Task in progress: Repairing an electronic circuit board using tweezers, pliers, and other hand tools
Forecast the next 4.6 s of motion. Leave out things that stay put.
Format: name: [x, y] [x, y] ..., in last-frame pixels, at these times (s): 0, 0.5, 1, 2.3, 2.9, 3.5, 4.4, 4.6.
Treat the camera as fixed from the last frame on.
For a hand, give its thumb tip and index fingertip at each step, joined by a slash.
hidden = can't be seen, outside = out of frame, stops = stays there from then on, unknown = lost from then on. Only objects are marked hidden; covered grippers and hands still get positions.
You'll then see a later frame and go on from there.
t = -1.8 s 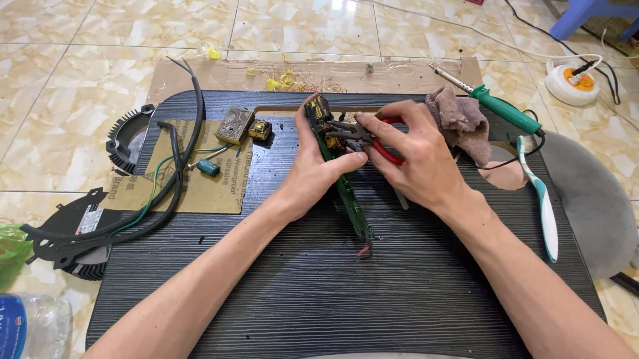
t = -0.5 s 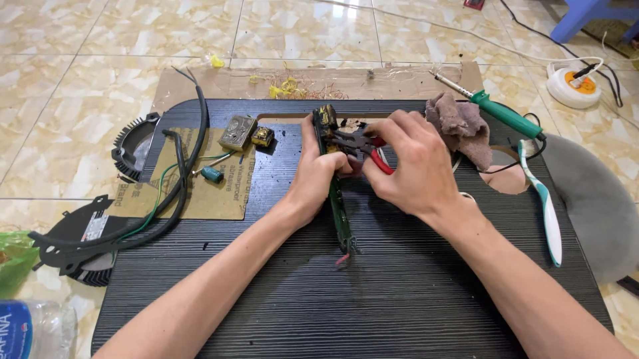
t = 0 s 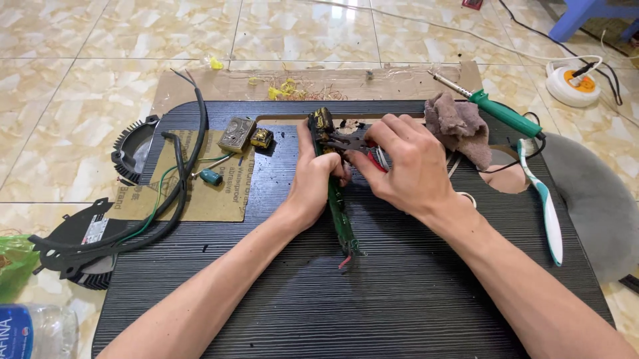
left hand: [336, 172]/[326, 124] [336, 169]/[316, 122] [332, 166]/[305, 121] [311, 113]/[314, 108] [330, 110]/[321, 113] [350, 174]/[320, 120] [348, 174]/[322, 115] [353, 175]/[327, 116]
right hand: [353, 152]/[365, 141] [349, 155]/[364, 148] [346, 159]/[361, 154] [348, 159]/[369, 157] [356, 153]/[370, 144] [361, 152]/[370, 144] [372, 149]/[375, 154] [370, 151]/[371, 149]

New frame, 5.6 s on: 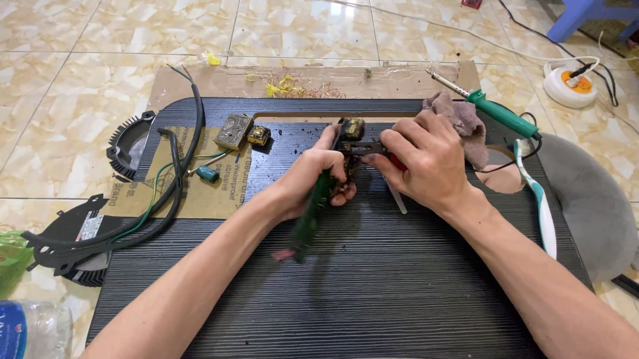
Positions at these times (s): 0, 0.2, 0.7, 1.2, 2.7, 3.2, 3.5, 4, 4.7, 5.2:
green circuit board: [321, 189] [308, 190] [297, 185] [326, 182] [322, 177] [323, 178] [316, 175] [324, 178] stops
red-handled pliers: [377, 150] [380, 153] [380, 150] [368, 137] [364, 137] [367, 142] [368, 140] [369, 141] [371, 141] [361, 141]
left hand: [345, 177]/[351, 128] [342, 174]/[366, 131] [339, 168]/[359, 165] [340, 164]/[345, 113] [339, 161]/[338, 117] [338, 158]/[334, 105] [335, 156]/[334, 115] [339, 160]/[337, 109] [338, 160]/[344, 117] [341, 160]/[336, 110]
right hand: [369, 150]/[383, 140] [373, 156]/[389, 141] [373, 154]/[387, 140] [365, 139]/[376, 138] [364, 141]/[377, 141] [361, 141]/[374, 140] [360, 143]/[380, 138] [365, 141]/[380, 131] [365, 143]/[381, 136] [369, 146]/[371, 153]

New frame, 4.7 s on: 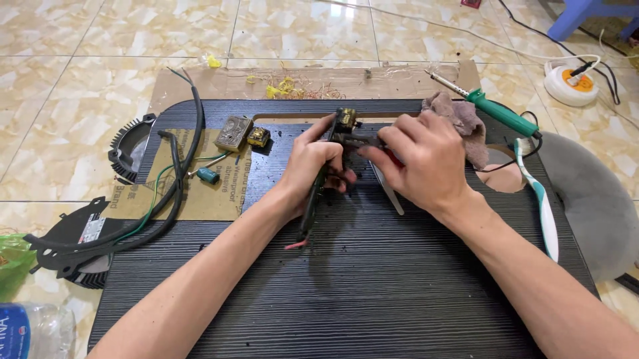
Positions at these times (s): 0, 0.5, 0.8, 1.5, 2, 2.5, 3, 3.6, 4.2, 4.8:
red-handled pliers: [371, 144] [362, 144] [365, 143] [371, 145] [368, 146] [368, 147] [368, 147] [371, 150] [381, 159] [380, 170]
left hand: [338, 163]/[344, 119] [341, 162]/[335, 112] [345, 161]/[339, 110] [341, 162]/[336, 113] [342, 159]/[333, 112] [340, 164]/[334, 109] [338, 164]/[330, 106] [337, 165]/[333, 109] [341, 164]/[336, 103] [338, 171]/[351, 108]
right hand: [365, 146]/[381, 138] [370, 149]/[371, 155] [369, 145]/[378, 153] [367, 148]/[382, 139] [365, 147]/[377, 147] [361, 152]/[366, 150] [362, 150]/[368, 151] [364, 155]/[375, 142] [372, 138]/[371, 168] [372, 151]/[367, 191]

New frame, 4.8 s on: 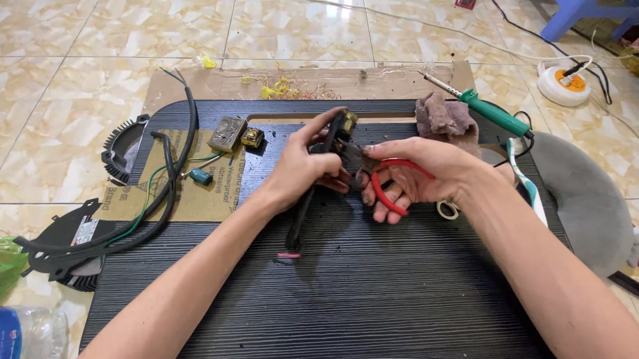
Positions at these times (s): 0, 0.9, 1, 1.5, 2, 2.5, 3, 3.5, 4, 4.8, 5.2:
green circuit board: [312, 184] [311, 180] [311, 179] [310, 180] [302, 179] [297, 170] [297, 169] [293, 168] [292, 162] [279, 156] [270, 151]
red-handled pliers: [375, 170] [361, 153] [352, 151] [362, 172] [358, 171] [392, 137] [379, 128] [370, 130] [388, 130] [415, 146] [415, 146]
pinkish-brown cloth rag: [447, 119] [447, 119] [447, 119] [447, 119] [447, 119] [447, 119] [447, 119] [447, 119] [447, 119] [439, 108] [321, 231]
left hand: [334, 170]/[346, 107] [329, 165]/[334, 120] [329, 166]/[336, 120] [329, 166]/[343, 117] [321, 163]/[339, 121] [312, 152]/[328, 105] [309, 146]/[328, 113] [295, 132]/[317, 115] [300, 130]/[322, 115] [273, 95]/[296, 99] [265, 89]/[288, 95]
right hand: [367, 150]/[362, 190] [350, 153]/[374, 176] [346, 153]/[373, 186] [352, 144]/[357, 187] [350, 142]/[347, 184] [385, 120]/[386, 151] [370, 132]/[383, 124] [361, 136]/[373, 126] [389, 137]/[392, 126] [445, 120]/[456, 110] [337, 244]/[320, 230]

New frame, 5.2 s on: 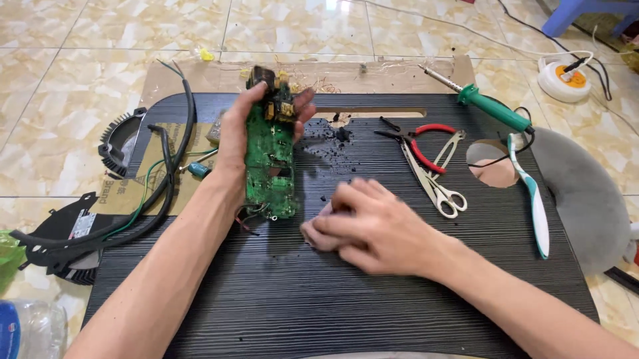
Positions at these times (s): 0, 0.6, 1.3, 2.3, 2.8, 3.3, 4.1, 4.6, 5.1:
green circuit board: [271, 148] [261, 150] [304, 170] [314, 164] [315, 161] [321, 165] [323, 167] [321, 166] [321, 154]
pinkish-brown cloth rag: [324, 229] [323, 114] [420, 95] [441, 109] stops
metal tweezers: [416, 170] [416, 170] [416, 170] [384, 151] [364, 140] [339, 138] [332, 142] [331, 140] [375, 141]
left hand: [266, 84]/[289, 90] [247, 91]/[284, 86] [297, 106]/[332, 114] [275, 98]/[322, 109] [267, 104]/[319, 106] [279, 106]/[320, 113] [280, 107]/[330, 110] [274, 107]/[329, 111] [270, 98]/[306, 107]
right hand: [338, 242]/[321, 227] [345, 119]/[317, 108] [425, 106]/[419, 92] [396, 141]/[393, 132] [366, 152]/[354, 132] [342, 144]/[333, 138] [344, 147]/[344, 150] [339, 144]/[339, 147] [388, 144]/[380, 140]

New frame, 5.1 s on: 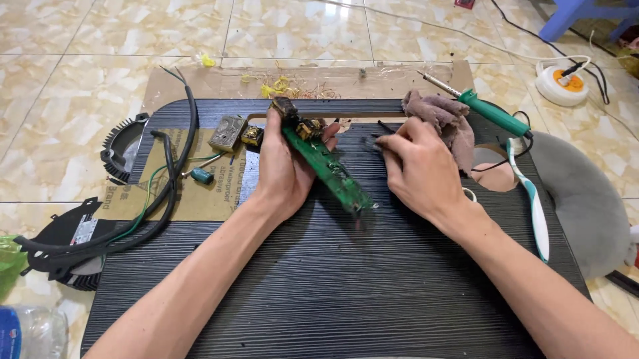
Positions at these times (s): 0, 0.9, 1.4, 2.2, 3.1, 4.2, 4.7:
green circuit board: [321, 160] [339, 160] [338, 167] [328, 173] [307, 175] [307, 179] [309, 183]
red-handled pliers: [391, 130] [396, 123] [350, 144] [328, 151] [344, 154] stops
metal tweezers: [374, 147] [384, 157] hidden hidden hidden hidden hidden
left hand: [270, 104]/[306, 112] [301, 114]/[312, 111] [301, 98]/[307, 108] [295, 104]/[298, 117] [302, 100]/[324, 136] [320, 96]/[331, 147] [313, 100]/[319, 135]
right hand: [388, 149]/[380, 145] [404, 128]/[401, 118] [356, 146]/[359, 158] [333, 149]/[347, 163] [347, 165]/[347, 155] [352, 142]/[360, 172] [352, 148]/[363, 175]

